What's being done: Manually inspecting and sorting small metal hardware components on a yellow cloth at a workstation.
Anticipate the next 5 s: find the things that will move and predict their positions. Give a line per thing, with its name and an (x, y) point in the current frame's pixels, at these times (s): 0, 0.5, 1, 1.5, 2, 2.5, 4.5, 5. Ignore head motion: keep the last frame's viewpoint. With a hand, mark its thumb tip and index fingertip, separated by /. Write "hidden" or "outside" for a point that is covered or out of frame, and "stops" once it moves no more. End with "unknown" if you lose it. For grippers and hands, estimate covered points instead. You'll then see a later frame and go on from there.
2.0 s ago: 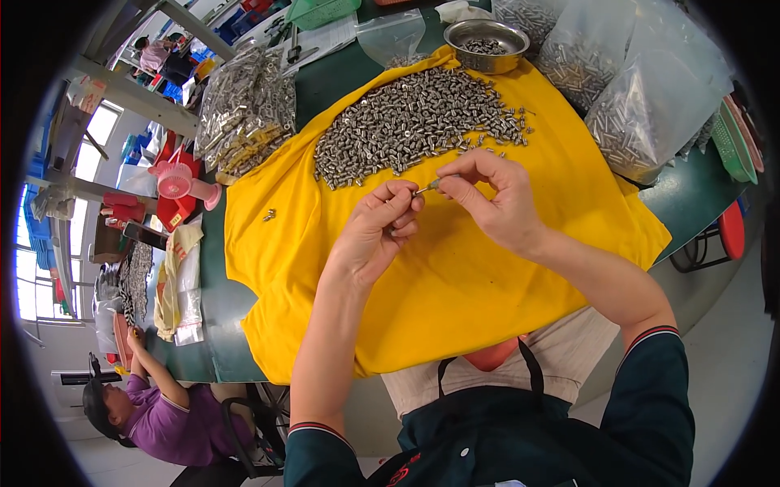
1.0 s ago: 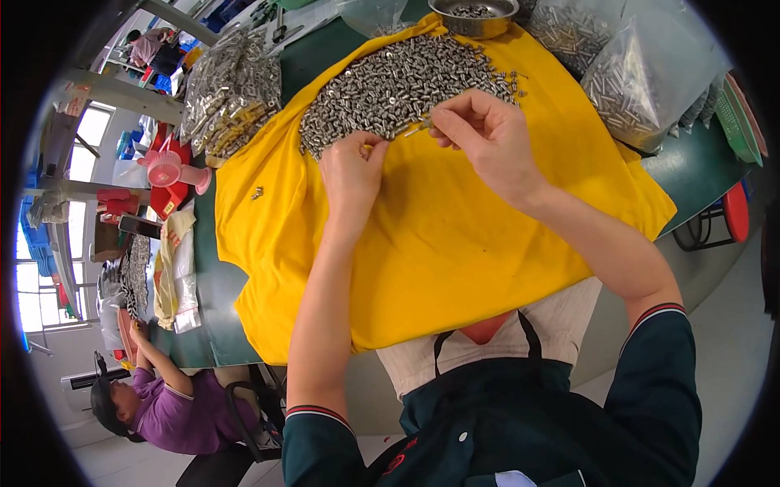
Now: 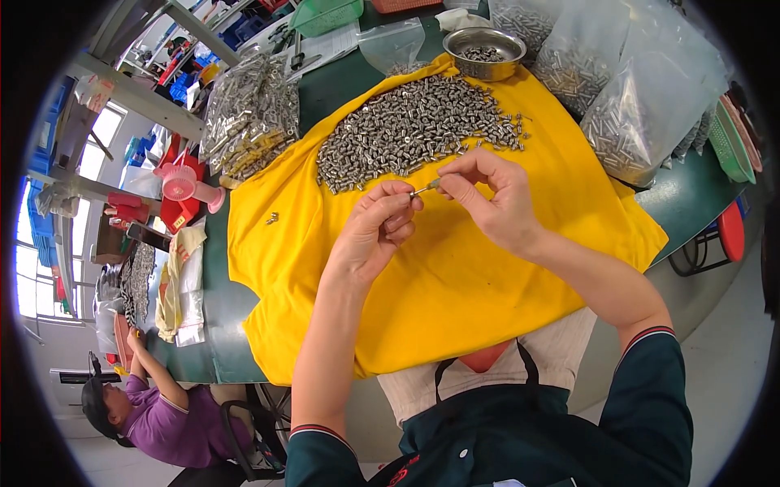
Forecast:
thin metal pin gauge with gray-green grip: (430, 186) (436, 188) (436, 188) (456, 188) (423, 190) (430, 191) (437, 171) (445, 171)
handful of small silver metal parts: (408, 197) (409, 205) (416, 199) (410, 199) (399, 200) (412, 198) (360, 187) (373, 203)
left hand: (399, 197)/(401, 190) (402, 204)/(402, 202) (409, 198)/(409, 192) (425, 202)/(420, 196) (389, 200)/(385, 200) (392, 196)/(391, 197) (377, 171)/(372, 172) (401, 178)/(394, 173)
right hand: (442, 183)/(442, 182) (448, 183)/(448, 181) (449, 183)/(449, 181) (464, 186)/(462, 182) (427, 190)/(430, 185) (441, 184)/(439, 182) (449, 164)/(446, 168) (454, 165)/(451, 164)

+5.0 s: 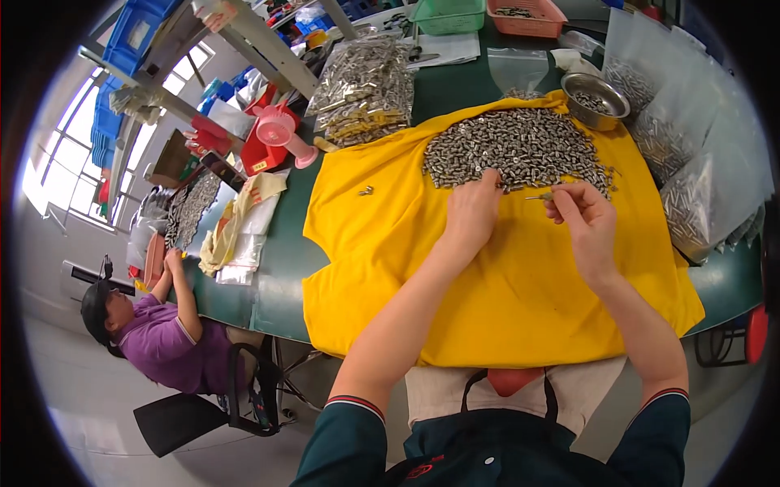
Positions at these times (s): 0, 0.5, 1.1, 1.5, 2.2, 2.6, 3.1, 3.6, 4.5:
thin metal pin gauge with gray-green grip: (545, 197) (551, 200) (538, 205) (533, 208) (532, 207) (530, 209) (545, 188) (538, 194) (531, 204)
handful of small silver metal parts: (471, 207) (484, 229) (512, 209) (508, 212) (507, 210) (506, 211) (450, 198) (444, 190) (506, 205)
left hand: (496, 192)/(491, 186) (503, 197)/(506, 198) (502, 201)/(511, 202) (501, 205)/(506, 204) (498, 198)/(503, 203) (496, 201)/(501, 206) (453, 170)/(460, 183) (452, 188)/(444, 187) (497, 194)/(490, 210)
right hand: (554, 194)/(551, 193) (561, 200)/(560, 197) (548, 205)/(549, 203) (542, 208)/(541, 206) (543, 211)/(544, 203) (538, 213)/(539, 206) (557, 190)/(554, 189) (549, 194)/(546, 193) (538, 211)/(539, 203)

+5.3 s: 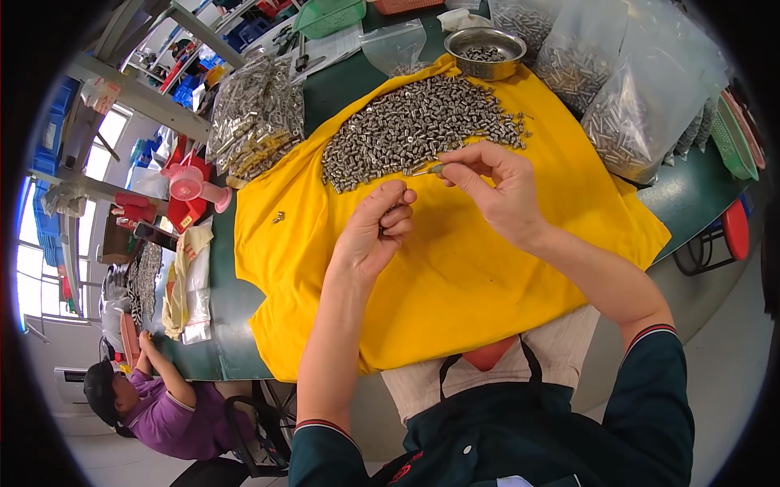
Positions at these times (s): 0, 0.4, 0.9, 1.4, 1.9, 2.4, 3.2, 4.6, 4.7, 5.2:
thin metal pin gauge with gray-green grip: (431, 170) (428, 180) (427, 186) (435, 164) (433, 170) (431, 177) (428, 180) (430, 176) (444, 156) (438, 165)
handful of small silver metal parts: (383, 228) (388, 226) (406, 196) (358, 184) (355, 186) (388, 200) (404, 192) (397, 201) (359, 197) (349, 185)
left hand: (387, 182)/(396, 189) (397, 188)/(408, 182) (398, 189)/(408, 187) (354, 170)/(365, 182) (363, 184)/(356, 183) (384, 183)/(393, 182) (391, 188)/(398, 187) (386, 186)/(393, 185) (353, 173)/(358, 177) (359, 177)/(354, 178)
right hand: (447, 171)/(442, 164) (440, 180)/(438, 175) (438, 189)/(436, 181) (447, 165)/(443, 159) unknown

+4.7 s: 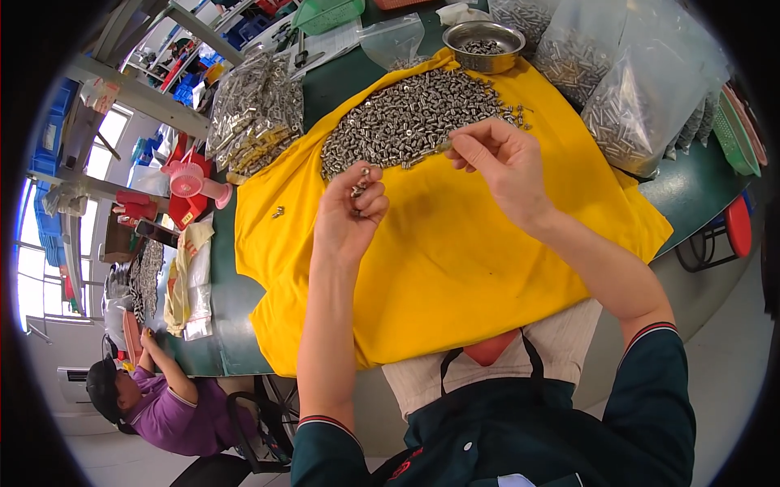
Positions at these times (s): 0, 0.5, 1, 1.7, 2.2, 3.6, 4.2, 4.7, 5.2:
thin metal pin gauge with gray-green grip: (444, 147) (437, 157) (430, 172) (436, 161) (423, 173) (455, 146) (456, 150) (429, 176) (424, 178)
handful of small silver metal parts: (358, 190) (349, 178) (390, 194) (392, 201) (402, 182) (366, 170) (393, 188) (401, 197) (405, 187)
left hand: (353, 166)/(357, 170) (359, 170)/(355, 171) (384, 170)/(386, 184) (393, 177)/(400, 171) (390, 177)/(396, 178) (361, 174)/(352, 176) (393, 159)/(399, 161) (398, 179)/(410, 178) (396, 177)/(406, 178)
right hand: (455, 142)/(452, 144) (447, 155)/(445, 155) (442, 175)/(441, 166) (447, 160)/(444, 158) (434, 174)/(434, 167) (469, 146)/(461, 139) (469, 150)/(460, 142) (440, 177)/(438, 169) (434, 179)/(436, 174)

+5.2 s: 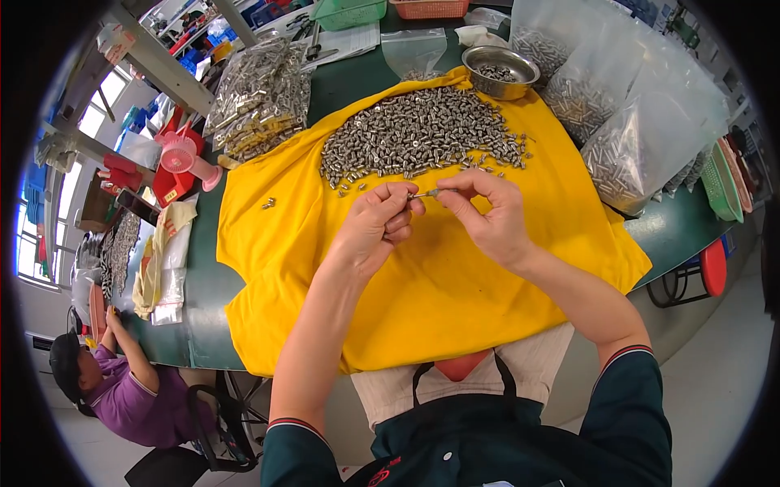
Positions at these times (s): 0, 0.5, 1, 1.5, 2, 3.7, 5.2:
thin metal pin gauge with gray-green grip: (430, 194) (440, 188) (433, 195) (429, 198) (448, 184) hidden (435, 184)
handful of small silver metal parts: (408, 200) (414, 198) (393, 202) (382, 208) (398, 194) hidden (386, 195)
left hand: (400, 189)/(410, 191) (406, 193)/(415, 189) (405, 197)/(405, 195) (404, 202)/(403, 200) (418, 186)/(415, 188) (395, 173)/(391, 170) (409, 191)/(413, 187)
right hand: (440, 196)/(442, 191) (450, 191)/(450, 184) (442, 198)/(442, 191) (438, 200)/(437, 195) (461, 186)/(454, 178) unknown

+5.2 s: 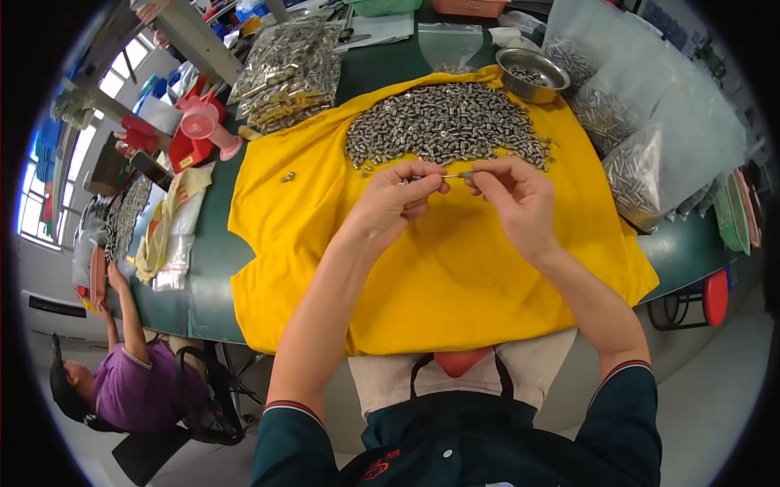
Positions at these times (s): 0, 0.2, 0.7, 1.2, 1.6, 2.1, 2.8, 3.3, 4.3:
thin metal pin gauge with gray-green grip: (464, 175) (466, 181) (469, 179) (482, 171) (486, 170) (483, 174) (475, 173) (465, 184) (496, 168)
handful of small silver metal parts: (413, 180) (412, 185) (419, 183) (430, 192) (432, 186) (435, 188) (425, 187) (437, 187) (399, 178)
left hand: (437, 179)/(442, 175) (435, 183)/(438, 179) (435, 181)/(438, 178) (446, 174)/(450, 173) (455, 177)/(458, 173) (451, 178)/(452, 178) (426, 167)/(440, 172) (434, 175)/(444, 182) (395, 150)/(404, 163)
right hand: (483, 176)/(479, 169) (477, 183)/(475, 178) (478, 180)/(477, 176) (501, 172)/(493, 165) (501, 171)/(494, 165) (498, 172)/(491, 169) (488, 172)/(484, 168) (475, 185)/(474, 181) (505, 159)/(498, 152)

